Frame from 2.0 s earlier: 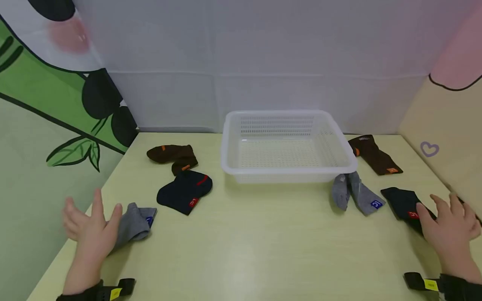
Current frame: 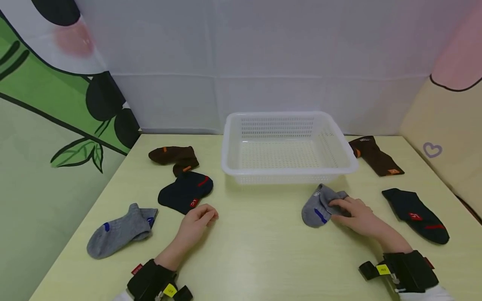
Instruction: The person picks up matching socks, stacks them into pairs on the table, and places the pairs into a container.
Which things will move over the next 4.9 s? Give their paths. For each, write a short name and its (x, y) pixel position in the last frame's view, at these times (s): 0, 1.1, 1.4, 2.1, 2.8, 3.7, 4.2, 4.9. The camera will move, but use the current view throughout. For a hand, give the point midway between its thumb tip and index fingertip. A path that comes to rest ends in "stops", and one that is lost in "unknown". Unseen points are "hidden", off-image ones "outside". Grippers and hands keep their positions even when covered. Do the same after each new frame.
gray sock with blue logo: (322, 203) (280, 201) (275, 202) (279, 201) (280, 193) (284, 201) stops
left hand: (210, 212) (250, 207) (252, 210) (247, 211) (238, 193) (237, 196) (236, 203) (246, 204)
right hand: (323, 212) (280, 209) (276, 210) (289, 210) (305, 196) (312, 188) (311, 195) (303, 202)

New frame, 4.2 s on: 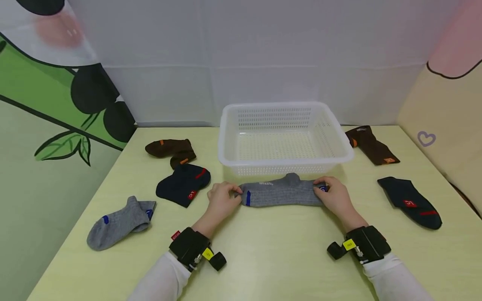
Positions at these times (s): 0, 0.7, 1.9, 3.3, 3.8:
left hand: (234, 195) (244, 196) (241, 201) (238, 183) (235, 184)
right hand: (308, 185) (300, 192) (304, 192) (316, 173) (309, 182)

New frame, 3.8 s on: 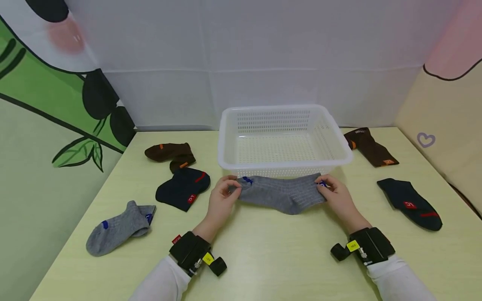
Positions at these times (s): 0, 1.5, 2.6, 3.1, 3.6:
left hand: (234, 187) (234, 192) (240, 196) (238, 194) (235, 186)

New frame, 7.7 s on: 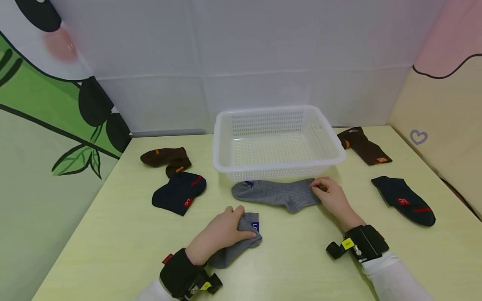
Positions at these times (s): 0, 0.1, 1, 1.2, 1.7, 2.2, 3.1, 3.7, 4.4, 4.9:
gray sock with blue logo: (238, 245) (242, 244) (258, 243) (258, 243) (259, 242) (259, 242) (262, 237) (265, 232) (270, 230) (275, 231)
left hand: (242, 227) (246, 227) (263, 227) (263, 227) (263, 228) (264, 226) (261, 222) (259, 228) (254, 226) (252, 225)
right hand: (304, 186) (305, 186) (301, 183) (289, 193) (266, 224) (266, 224) (272, 226) (271, 211) (283, 212) (300, 215)

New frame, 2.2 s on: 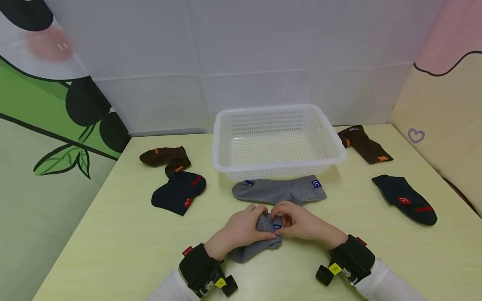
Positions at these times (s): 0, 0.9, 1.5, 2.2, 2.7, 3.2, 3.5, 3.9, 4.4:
gray sock with blue logo: (260, 242) (262, 237) (265, 232) (271, 229) (275, 230) (280, 231) (281, 231) (284, 232) (285, 229)
left hand: (264, 226) (262, 222) (259, 228) (254, 226) (252, 225) (256, 223) (256, 222) (254, 220) (249, 214)
right hand: (266, 224) (272, 225) (271, 211) (283, 211) (300, 215) (313, 213) (315, 213) (320, 212) (321, 213)

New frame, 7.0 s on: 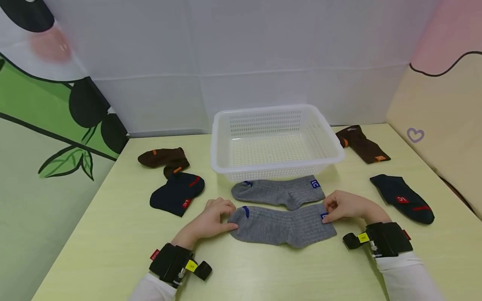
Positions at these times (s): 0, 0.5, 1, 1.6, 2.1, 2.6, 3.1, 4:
gray sock with blue logo: (282, 227) (284, 215) (281, 195) (278, 190) (278, 189) (277, 189) (277, 192) (277, 198)
left hand: (229, 224) (230, 205) (224, 194) (228, 189) (231, 188) (230, 191) stops
right hand: (320, 218) (316, 210) (314, 179) (309, 182) stops

